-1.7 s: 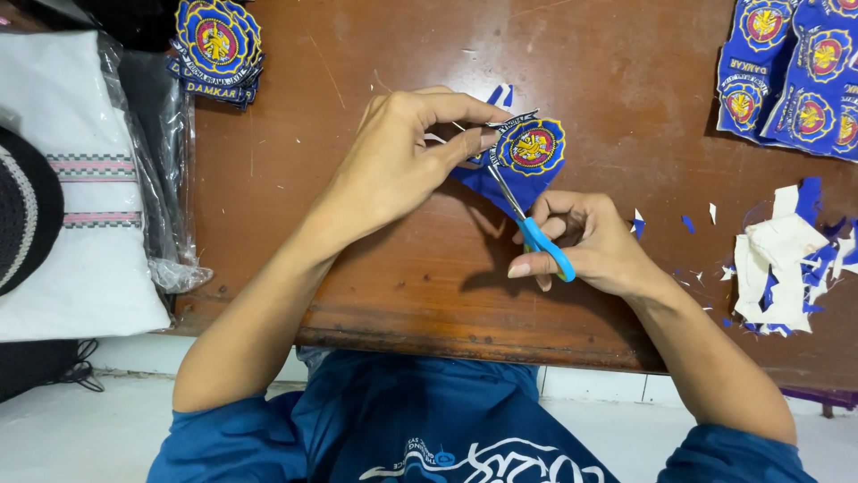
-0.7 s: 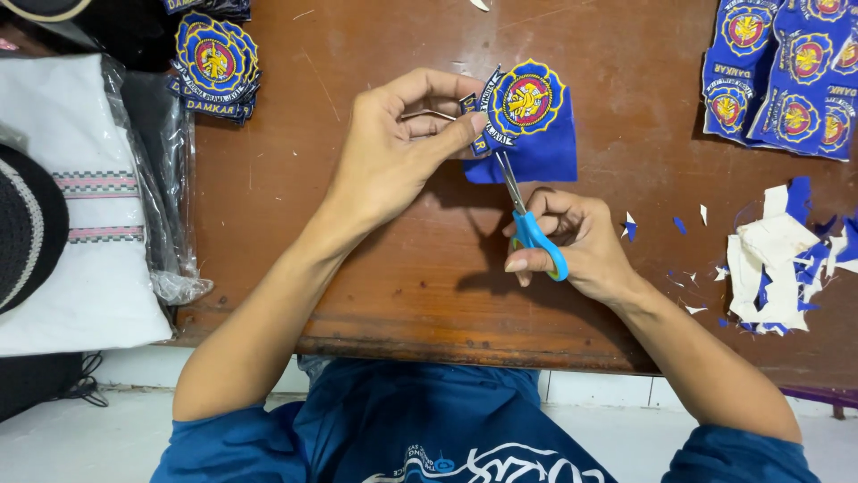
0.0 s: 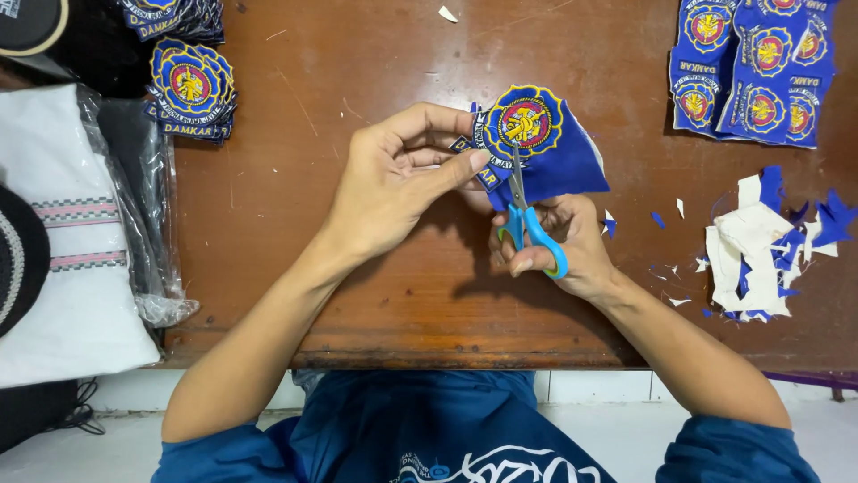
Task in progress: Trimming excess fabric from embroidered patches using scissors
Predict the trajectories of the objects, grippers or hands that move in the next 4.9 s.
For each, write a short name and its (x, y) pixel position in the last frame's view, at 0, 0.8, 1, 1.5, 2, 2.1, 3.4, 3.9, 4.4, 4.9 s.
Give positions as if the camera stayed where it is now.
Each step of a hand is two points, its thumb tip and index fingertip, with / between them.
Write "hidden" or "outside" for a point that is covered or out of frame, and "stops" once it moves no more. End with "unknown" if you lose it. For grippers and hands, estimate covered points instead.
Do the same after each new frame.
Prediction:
blue-handled scissors: (523, 219) (524, 223) (521, 226) (512, 238) (507, 246) (507, 247) (503, 251) (510, 277) (503, 250) (504, 242)
embroidered DAMKAR patch: (512, 134) (517, 144) (516, 152) (499, 173) (495, 192) (493, 194) (487, 195) (458, 133) (473, 176) (489, 165)
left hand: (483, 162)/(481, 134) (485, 171)/(481, 141) (479, 177)/(478, 147) (465, 183)/(467, 155) (463, 181)/(477, 165) (463, 182)/(476, 169) (461, 182)/(471, 170) (433, 133)/(431, 113) (457, 156)/(475, 138) (456, 171)/(473, 122)
right hand: (513, 266)/(502, 225) (501, 273)/(504, 225) (501, 277)/(521, 240) (493, 287)/(507, 236) (491, 298)/(516, 261) (491, 300)/(513, 263) (493, 305)/(512, 267) (514, 339)/(515, 281) (493, 303)/(513, 268) (497, 292)/(501, 251)

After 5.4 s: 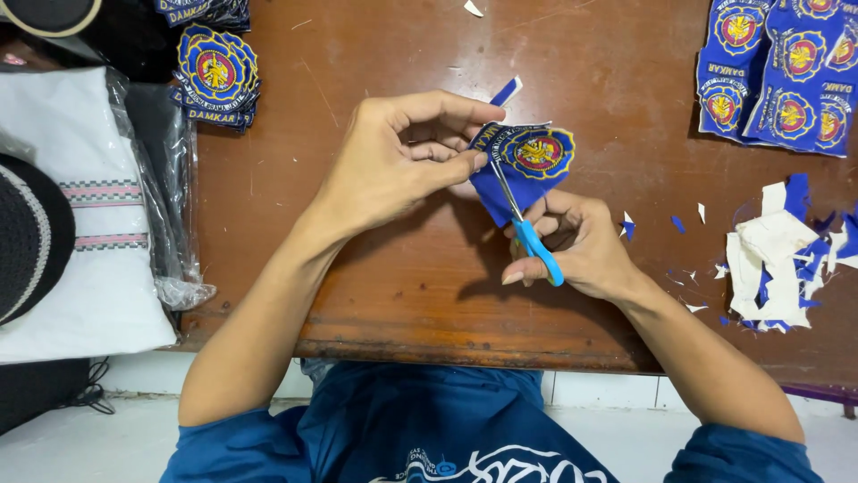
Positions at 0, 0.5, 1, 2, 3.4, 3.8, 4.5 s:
embroidered DAMKAR patch: (527, 153) (523, 152) (531, 173) (528, 178) stops
left hand: (483, 161)/(498, 118) (484, 168)/(502, 109) (483, 189)/(509, 118) (482, 197)/(508, 121) (473, 208)/(506, 119) (483, 212)/(507, 119) (489, 185)/(503, 141)
right hand: (509, 281)/(523, 241) (508, 278)/(521, 243) (514, 282)/(516, 249) (518, 296)/(552, 281) (516, 297)/(511, 266) (516, 293)/(496, 238) (510, 289)/(515, 267)

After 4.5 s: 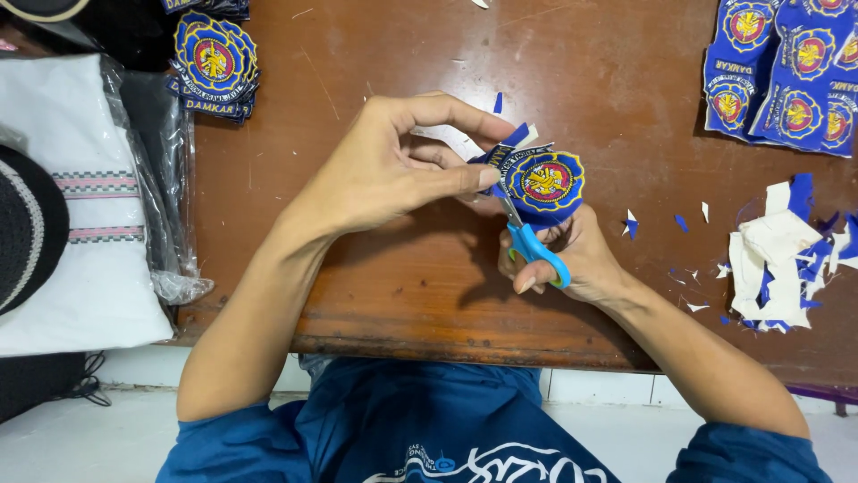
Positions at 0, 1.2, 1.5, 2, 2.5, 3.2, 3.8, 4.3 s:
blue-handled scissors: (523, 236) (528, 235) (541, 237) (533, 238) (546, 224) (545, 213) stops
embroidered DAMKAR patch: (535, 180) (533, 147) (520, 135) (522, 155) (521, 119) (495, 134) (512, 160) (514, 165)
left hand: (494, 181)/(509, 136) (492, 144)/(491, 130) (484, 132)/(482, 125) (488, 147)/(487, 147) (483, 140)/(470, 128) (520, 146)/(516, 124) (540, 164)/(522, 149) (546, 167)/(524, 157)
right hand: (513, 287)/(518, 265) (519, 291)/(520, 182) (526, 297)/(557, 236) (522, 294)/(546, 239) (529, 274)/(560, 223) (524, 265)/(559, 220) (520, 268)/(538, 203) (510, 263)/(534, 196)

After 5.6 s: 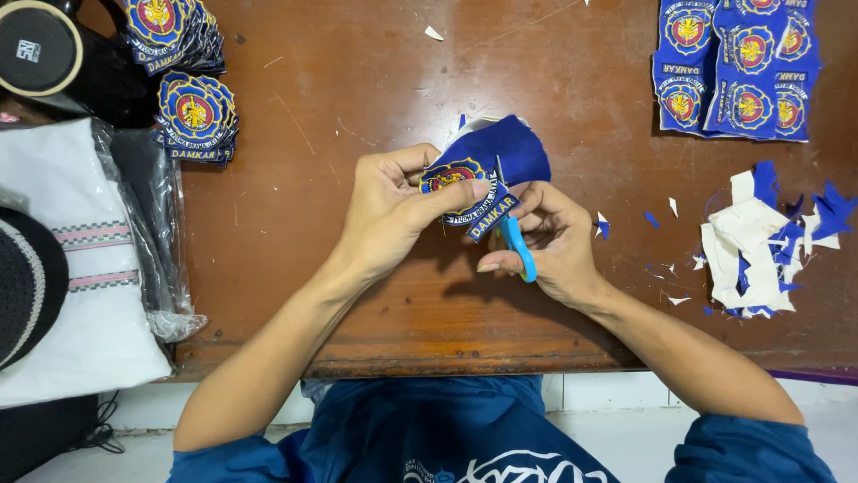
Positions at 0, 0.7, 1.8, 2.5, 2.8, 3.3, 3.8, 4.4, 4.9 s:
embroidered DAMKAR patch: (466, 192) (466, 197) (458, 202) (456, 209) (459, 202) (456, 199) (446, 207) (448, 219) (446, 223)
left hand: (486, 187)/(468, 184) (479, 195)/(465, 190) (480, 203)/(463, 197) (471, 209)/(460, 205) (477, 200)/(473, 182) (470, 178)/(463, 171) (464, 187)/(454, 187) (469, 205)/(460, 204) (468, 211)/(461, 208)

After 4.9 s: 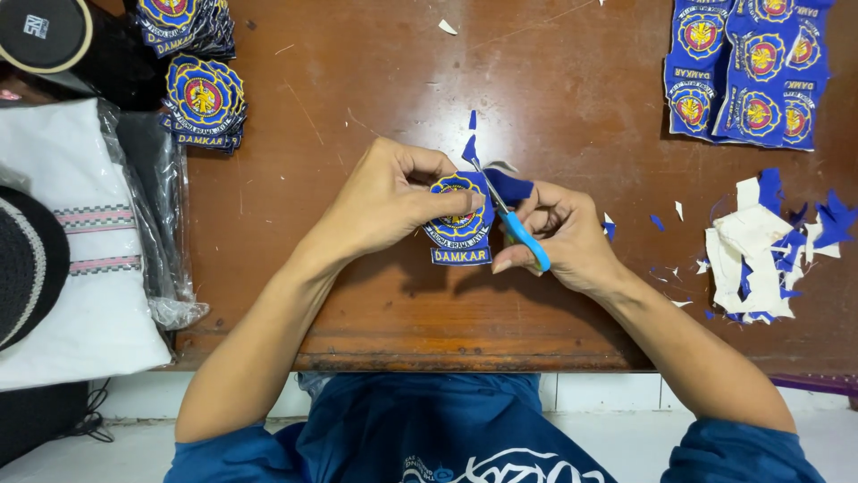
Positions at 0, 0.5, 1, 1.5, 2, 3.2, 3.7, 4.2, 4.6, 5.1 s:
blue-handled scissors: (512, 221) (516, 222) (554, 184) (543, 188) (818, 105) (551, 195) (541, 219) (534, 238) (547, 231) (569, 205)
embroidered DAMKAR patch: (459, 217) (458, 228) (372, 144) (447, 209) (536, 226) (477, 151) (464, 145) (482, 160) (490, 161) (473, 159)
blue fabric offcut: (509, 186) (509, 194) (494, 201) (564, 196) (684, 239) stops
white backing offcut: hidden (451, 163) (451, 163) (494, 169) (656, 227) stops
left hand: (482, 206)/(474, 203) (481, 222)/(467, 215) (385, 125)/(380, 131) (458, 196)/(450, 191) (553, 218)/(534, 220) (487, 148)/(469, 106) (466, 152)/(463, 117) (470, 168)/(453, 145) (434, 198)/(486, 149) (467, 166)/(467, 155)
right hand: (494, 263)/(513, 227) (498, 267)/(517, 229) (520, 208)/(562, 175) (563, 211)/(556, 176) (721, 109)/(851, 100) (524, 239)/(542, 189) (522, 264)/(534, 219) (534, 294)/(549, 253) (542, 284)/(559, 240) (554, 256)/(586, 216)

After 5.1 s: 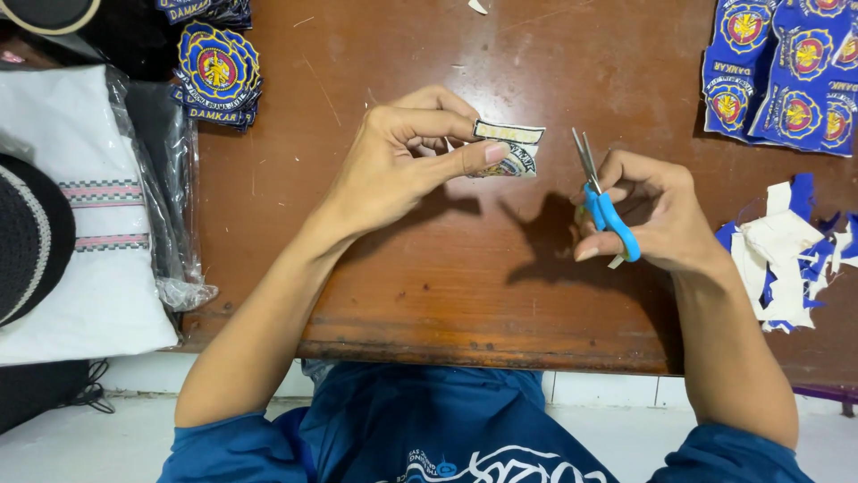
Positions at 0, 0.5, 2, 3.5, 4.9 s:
blue-handled scissors: (599, 204) (567, 222) (559, 229) (552, 225) (548, 230)
embroidered DAMKAR patch: (505, 150) (518, 179) (518, 190) (515, 188) (509, 184)
left hand: (499, 158)/(499, 146) (516, 171)/(516, 168) (528, 186)/(519, 185) (527, 177)/(519, 178) (521, 174)/(508, 178)
right hand: (580, 257)/(617, 216) (550, 281)/(585, 225) (535, 277)/(568, 230) (527, 272)/(562, 230) (521, 279)/(562, 232)

